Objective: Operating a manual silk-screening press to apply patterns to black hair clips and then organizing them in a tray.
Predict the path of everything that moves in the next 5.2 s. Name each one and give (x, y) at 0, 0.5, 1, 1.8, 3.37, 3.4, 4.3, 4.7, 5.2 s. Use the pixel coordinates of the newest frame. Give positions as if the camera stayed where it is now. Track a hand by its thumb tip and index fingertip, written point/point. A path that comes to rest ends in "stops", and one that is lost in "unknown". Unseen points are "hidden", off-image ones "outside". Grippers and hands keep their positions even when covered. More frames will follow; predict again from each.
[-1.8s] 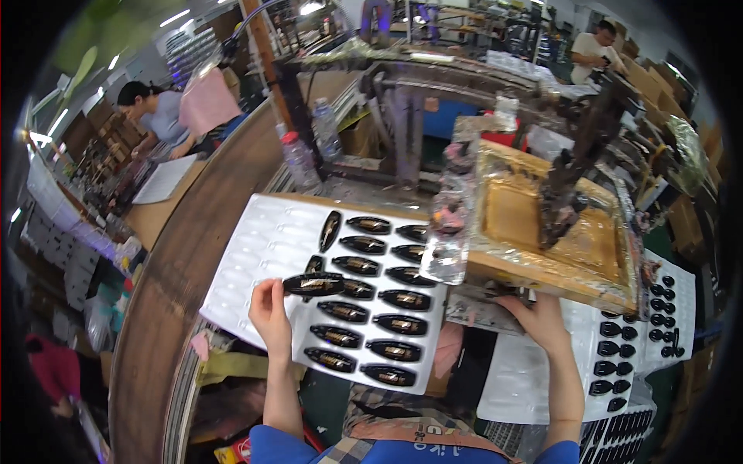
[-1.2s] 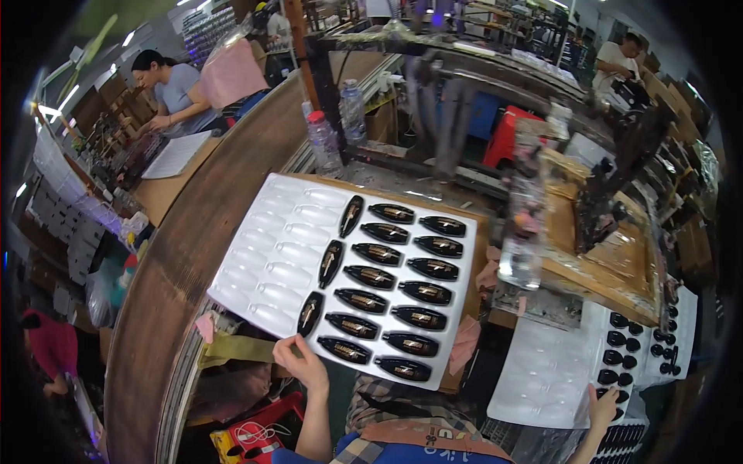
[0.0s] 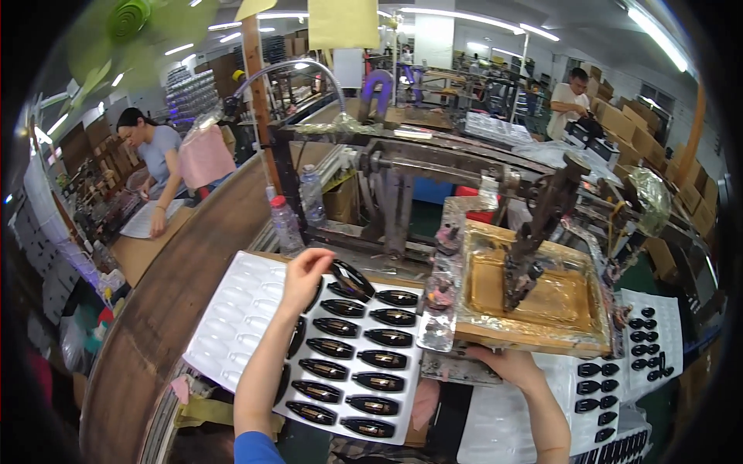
black oval hair clip: (352, 278) (280, 272) (286, 277) stops
black oval hair clip: hidden hidden hidden (290, 284) (278, 293) stops
black oval hair clip: hidden (583, 385) (581, 385) hidden (279, 295) (275, 296) (271, 310) stops
left hand: (329, 259)/(333, 254) (262, 262)/(261, 264) (312, 276)/(316, 275) (271, 263)/(273, 267) (258, 277)/(256, 271) (254, 280)/(252, 275) (407, 295)/(410, 275) (380, 275)/(383, 266) (239, 305)/(241, 310)
right hand: (471, 357)/(480, 335) (567, 386)/(586, 374) (578, 388)/(582, 379) (532, 361)/(545, 340) (513, 364)/(523, 340) (530, 360)/(539, 339) (562, 366)/(570, 344) (469, 353)/(480, 329) (573, 347)/(580, 338)

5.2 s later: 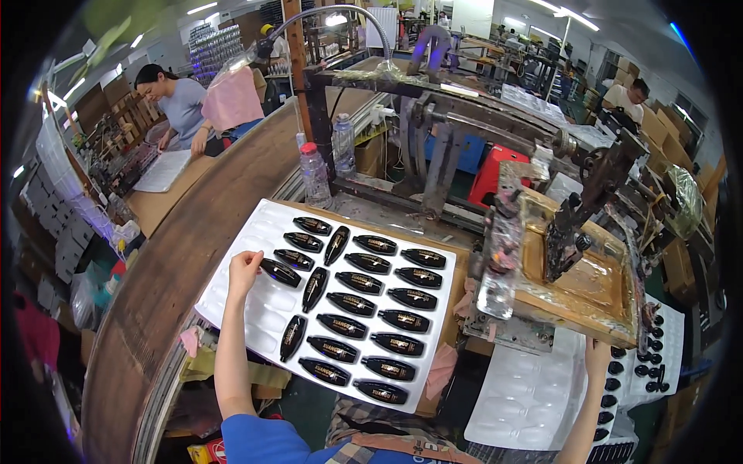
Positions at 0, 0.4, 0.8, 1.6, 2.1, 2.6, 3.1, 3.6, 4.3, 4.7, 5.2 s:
black oval hair clip: hidden (602, 349) hidden hidden hidden hidden (267, 302) (260, 316) stops
black oval hair clip: hidden hidden hidden hidden (604, 330) hidden hidden hidden hidden hidden (241, 349)
black oval hair clip: hidden hidden hidden hidden hidden hidden hidden (604, 419) (604, 395) (575, 363) (518, 307)
left hand: (262, 253)/(263, 259) (289, 250)/(286, 242) (461, 246)/(461, 236) (248, 275)/(250, 277) (310, 268)/(306, 260) (479, 223)/(488, 219) (246, 283)/(244, 279) (241, 301)/(239, 301) (456, 269)/(455, 253) (455, 225)/(462, 223) (215, 339)/(211, 332)
right hand: (588, 338)/(596, 331) (601, 348)/(609, 342) (560, 340)/(573, 319) (593, 323)/(599, 314) (599, 326)/(607, 320) (531, 330)/(541, 309) (565, 341)/(577, 322) (596, 420)/(615, 416) (604, 404)/(613, 392) (537, 329)/(548, 309) (517, 319)/(527, 308)

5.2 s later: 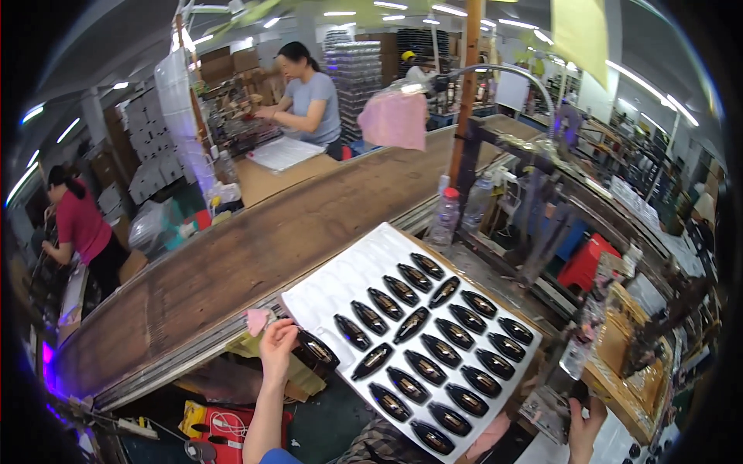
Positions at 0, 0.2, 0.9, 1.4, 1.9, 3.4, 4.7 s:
black oval hair clip: (317, 348) (311, 345) (334, 345) stops
black oval hair clip: (578, 394) (582, 392) (592, 384) (581, 389) hidden hidden (388, 233)
left hand: (296, 329)/(294, 321) (290, 328)/(289, 320) (316, 332)/(316, 326) (404, 368)/(428, 360) (467, 450)/(472, 450) (566, 337)/(571, 324) (375, 211)/(375, 208)
right hand: (573, 405)/(584, 398) (581, 402)/(595, 385) (582, 398)/(602, 375) (574, 407)/(595, 381) unknown

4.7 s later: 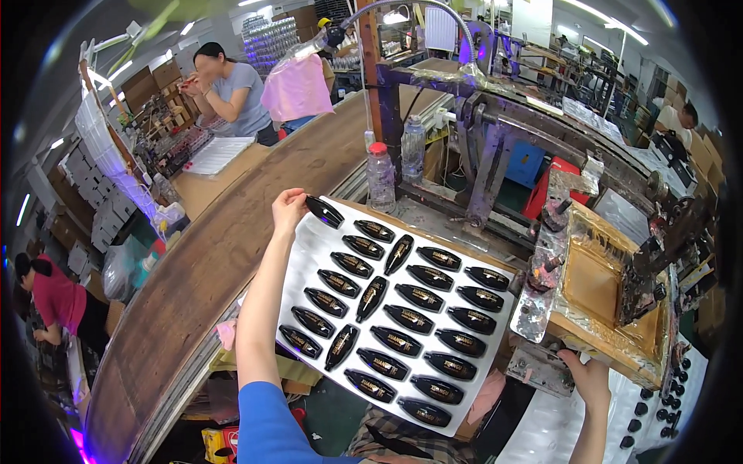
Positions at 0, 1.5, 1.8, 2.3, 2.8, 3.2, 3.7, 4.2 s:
black oval hair clip: hidden hidden hidden hidden (650, 438) (650, 438) (643, 424) (631, 444)
left hand: (302, 194)/(303, 189) (312, 204)/(308, 213) (312, 208)/(311, 216) (316, 221)/(325, 214) (491, 455)/(486, 455) outside outside (476, 314)/(478, 321)
right hand: (563, 357)/(571, 346) (633, 373)/(463, 446) (564, 401)/(479, 407) (578, 420)/(569, 423) (558, 372)/(575, 344) (574, 394)/(596, 368) (624, 429)/(641, 425) (635, 444)/(638, 440)

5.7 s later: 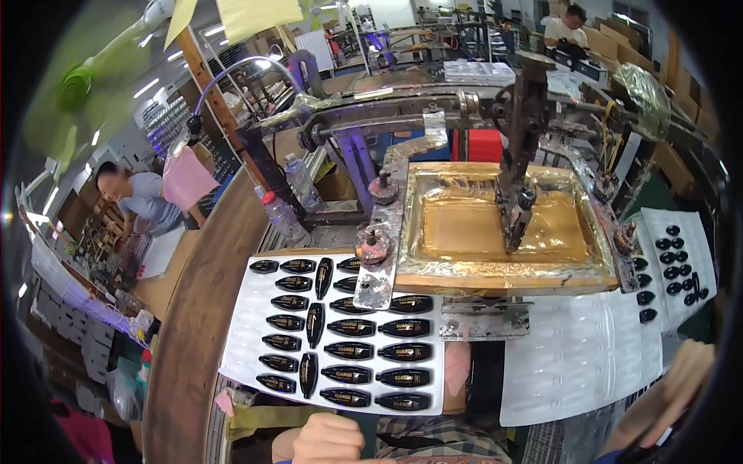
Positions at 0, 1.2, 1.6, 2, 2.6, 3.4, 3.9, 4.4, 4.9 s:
black oval hair clip: hidden hidden hidden hidden hidden (255, 296) (244, 289) (249, 282) (257, 283)
black oval hair clip: hidden (491, 463) (528, 383) (573, 317) (558, 298) hidden hidden hidden hidden
left hand: outside/(388, 459) outside (433, 321)/(437, 306) (435, 250)/(437, 240) (427, 229)/(431, 224) (239, 283)/(244, 280) (225, 280)/(229, 293) (231, 276)/(232, 290) (240, 270)/(231, 282)

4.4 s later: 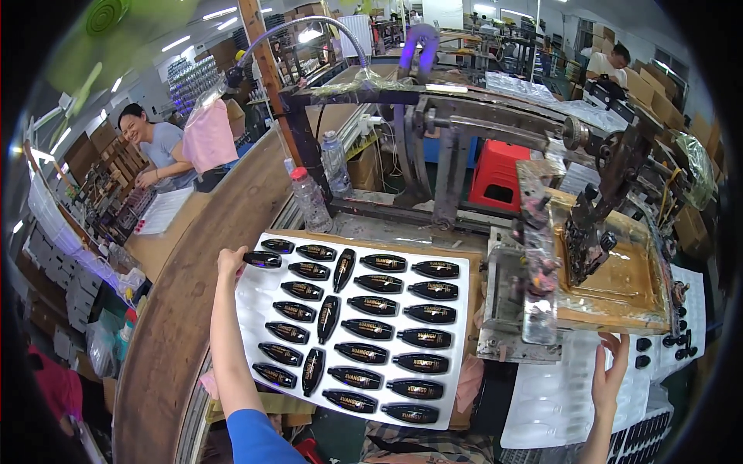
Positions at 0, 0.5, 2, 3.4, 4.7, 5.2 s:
black oval hair clip: hidden hidden hidden (269, 281) (322, 299) (322, 299)
left hand: (243, 248)/(241, 264) (253, 244)/(241, 254) (470, 239)/(475, 235) (256, 258)/(255, 257) unknown
right hand: (602, 349)/(620, 326) (620, 355)/(634, 334) (585, 336)/(595, 313) (640, 359)/(650, 351) unknown

